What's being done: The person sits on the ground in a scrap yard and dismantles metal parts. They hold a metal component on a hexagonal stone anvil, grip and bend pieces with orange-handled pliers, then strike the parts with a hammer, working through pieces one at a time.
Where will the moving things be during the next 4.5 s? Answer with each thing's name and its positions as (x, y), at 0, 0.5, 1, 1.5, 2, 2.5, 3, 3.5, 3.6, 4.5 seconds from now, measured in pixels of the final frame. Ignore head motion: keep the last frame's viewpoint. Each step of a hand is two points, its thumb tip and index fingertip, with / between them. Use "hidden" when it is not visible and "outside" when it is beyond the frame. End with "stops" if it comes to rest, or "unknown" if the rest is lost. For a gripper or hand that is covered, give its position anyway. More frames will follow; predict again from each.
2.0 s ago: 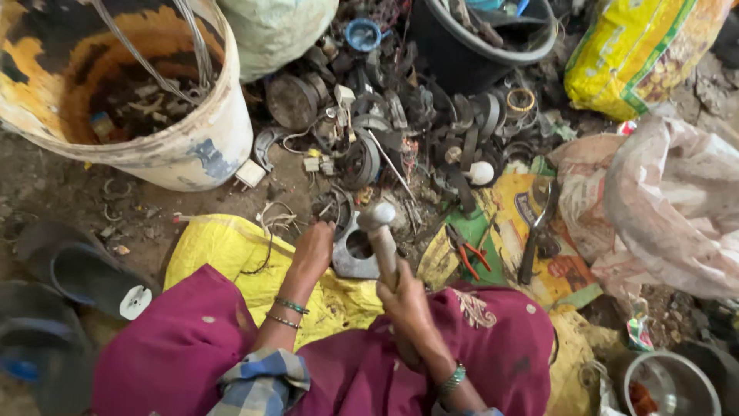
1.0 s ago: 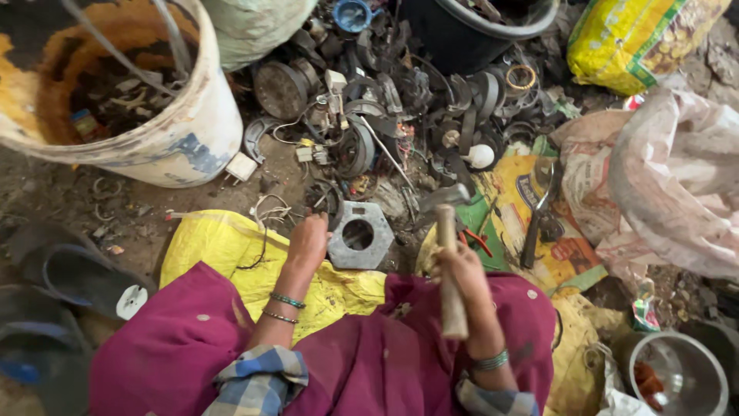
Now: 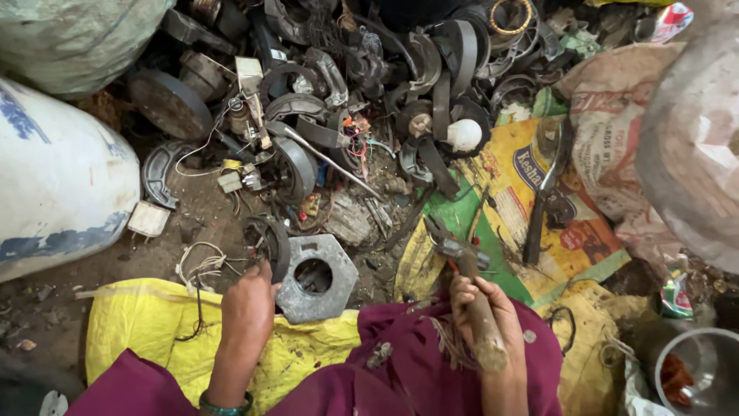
wooden-handled hammer: (473, 289) (462, 290) (410, 282) (390, 280) stops
curved metal brake shoe: (276, 243) (276, 250) (279, 219) (289, 198) (288, 189) (289, 183) (288, 195) stops
left hand: (280, 286)/(264, 265) (279, 293)/(263, 271) (284, 256)/(272, 250) (300, 225)/(287, 223) (301, 217)/(289, 213) (305, 208)/(293, 208) (290, 212)/(293, 215) (304, 209)/(306, 213) (300, 216)/(303, 219) (289, 222)/(290, 223)
right hand: (482, 281)/(464, 277) (467, 279)/(449, 272) (417, 247)/(411, 245) (370, 285)/(387, 277) (347, 315)/(369, 299) (346, 311)/(373, 294) (332, 302)/(332, 268) (389, 279)/(365, 238) (406, 270)/(388, 238) outside

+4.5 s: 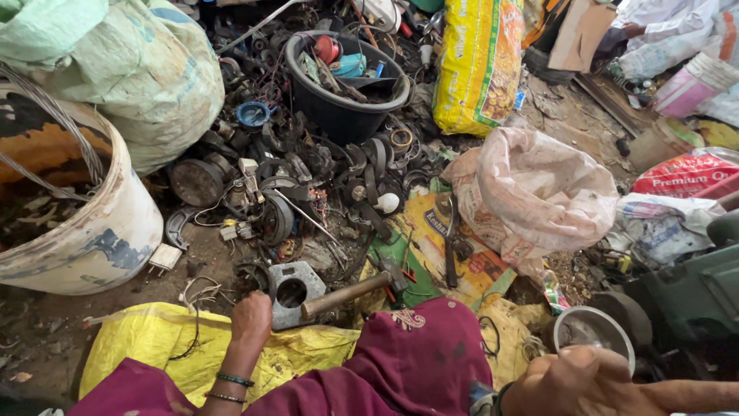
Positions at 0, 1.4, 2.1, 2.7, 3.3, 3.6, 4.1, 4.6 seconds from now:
wooden-handled hammer: (354, 291) (354, 291) (354, 291) (354, 291) (354, 291) (355, 290) (360, 294) (375, 303)
curved metal brake shoe: (259, 276) (262, 314) (279, 323) (274, 322) (256, 312) (260, 321) stops
left hand: (261, 295)/(261, 299) (278, 342)/(269, 345) (255, 295)/(249, 299) (248, 288)/(240, 335) (225, 282)/(218, 322) (235, 287)/(230, 333) (232, 287)/(229, 330) (231, 283)/(222, 318)
right hand: (567, 327)/(702, 396) (283, 338)/(274, 347) (294, 328)/(285, 342) (306, 322)/(286, 342) (334, 301)/(303, 318) (316, 297)/(308, 319) (333, 296)/(326, 303) (375, 273)/(373, 279)

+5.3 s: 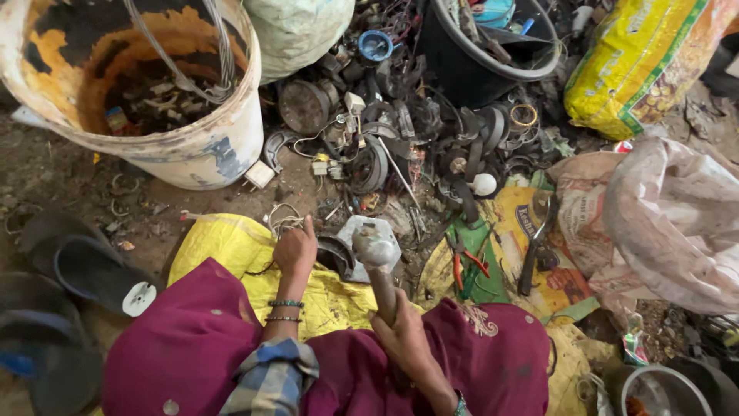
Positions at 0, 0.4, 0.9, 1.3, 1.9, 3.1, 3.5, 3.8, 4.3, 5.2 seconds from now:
wooden-handled hammer: (381, 283) (390, 280) (377, 285) (435, 281) (428, 275) (449, 263) (406, 265) (447, 272) (446, 257) (371, 274)
right hand: (372, 313)/(387, 292) (378, 309)/(389, 290) (369, 308)/(382, 287) (397, 295)/(409, 289) (400, 297)/(415, 283) (416, 285)/(425, 278) (395, 291)/(404, 282) (409, 285)/(423, 282) (419, 282)/(429, 272) (371, 290)/(384, 281)

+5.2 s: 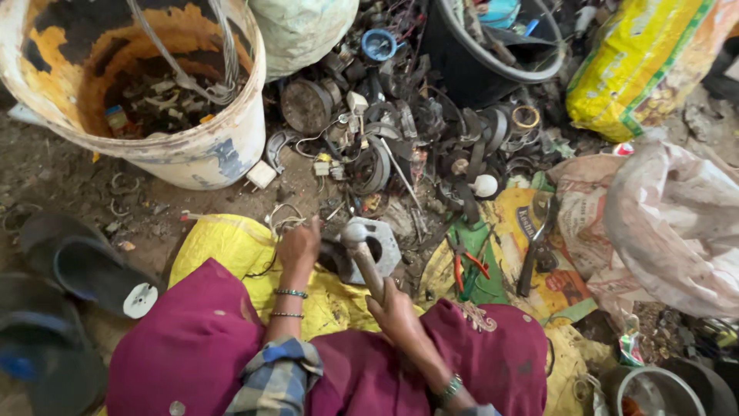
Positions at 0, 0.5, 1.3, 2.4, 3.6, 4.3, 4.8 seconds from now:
wooden-handled hammer: (371, 274) (442, 279) (381, 296) (407, 291) (404, 289) (427, 268) (420, 269)
curved metal brake shoe: (333, 252) (339, 252) (331, 247) (335, 217) (334, 247) (340, 254) (335, 255)
left hand: (316, 213)/(307, 239) (318, 215)/(310, 241) (315, 211)/(307, 238) (327, 212)/(313, 212) (315, 271)/(315, 266) (324, 283)/(322, 281) (323, 285)/(320, 282)
right hand: (371, 290)/(383, 281) (409, 295)/(422, 284) (380, 314)/(392, 302) (397, 312)/(400, 309) (396, 309)/(398, 298) (404, 296)/(417, 277) (408, 297)/(420, 282)

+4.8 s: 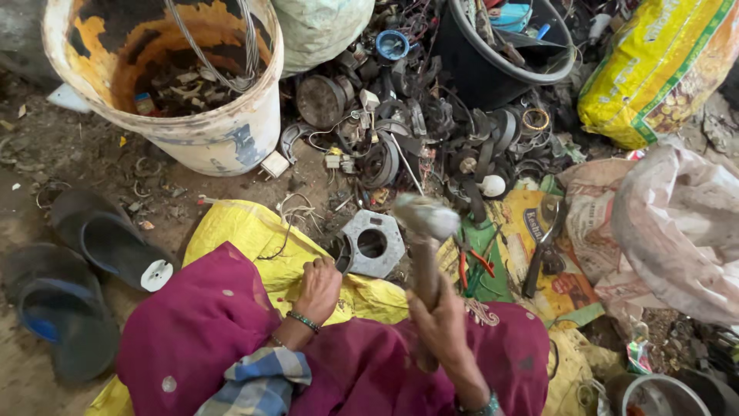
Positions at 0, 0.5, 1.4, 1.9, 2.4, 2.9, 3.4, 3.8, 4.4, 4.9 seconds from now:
wooden-handled hammer: (425, 266) (392, 266) (471, 256) (434, 263) (390, 281) (426, 283) (458, 282) (391, 280) (388, 280) (439, 287)
curved metal brake shoe: (343, 251) (343, 248) (343, 250) (343, 247) (345, 247) (344, 246) (343, 243) (342, 240) (335, 236) (343, 239)
left hand: (330, 279)/(327, 277) (331, 276)/(330, 273) (334, 278)/(331, 278) (331, 274)/(328, 273) (332, 271)/(329, 268) (333, 272)/(331, 271) (335, 268)/(335, 267) (336, 265)/(337, 264) (334, 262)/(333, 262) (340, 267)/(338, 261)
right hand: (412, 293)/(425, 278) (385, 289)/(397, 276) (431, 277)/(444, 268) (424, 294)/(436, 277) (386, 308)/(398, 290) (402, 301)/(415, 281) (429, 303)/(443, 296) (388, 306)/(402, 293) (384, 300)/(396, 291) (410, 303)/(424, 289)

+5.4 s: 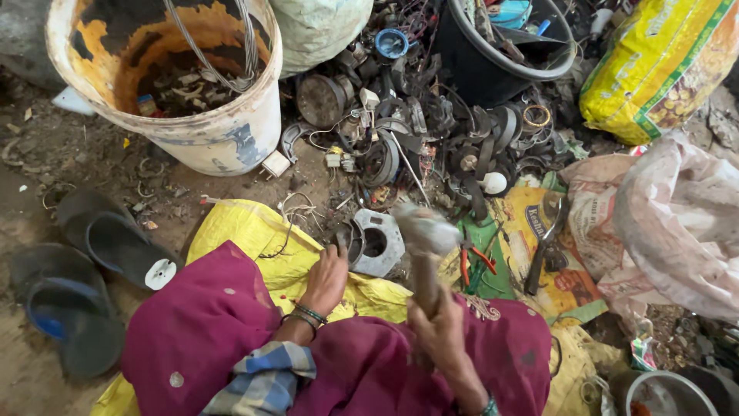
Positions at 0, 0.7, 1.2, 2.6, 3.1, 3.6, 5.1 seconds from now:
wooden-handled hammer: (425, 275) (405, 279) (379, 281) (379, 285) (462, 279) (413, 272) (416, 272)
curved metal brake shoe: (353, 240) (342, 232) (337, 229) (331, 222) (338, 229) (337, 227) (344, 230)
left hand: (340, 264)/(341, 253) (341, 258)/(340, 253) (341, 257)/(341, 253) (336, 246)/(335, 243) (338, 251)/(338, 251) (338, 244)/(337, 248) (335, 252)/(339, 251)
right hand: (411, 299)/(426, 285) (397, 304)/(409, 293) (381, 307)/(393, 293) (383, 309)/(392, 296) (422, 294)/(430, 292) (405, 298)/(415, 286) (404, 284)/(409, 277)

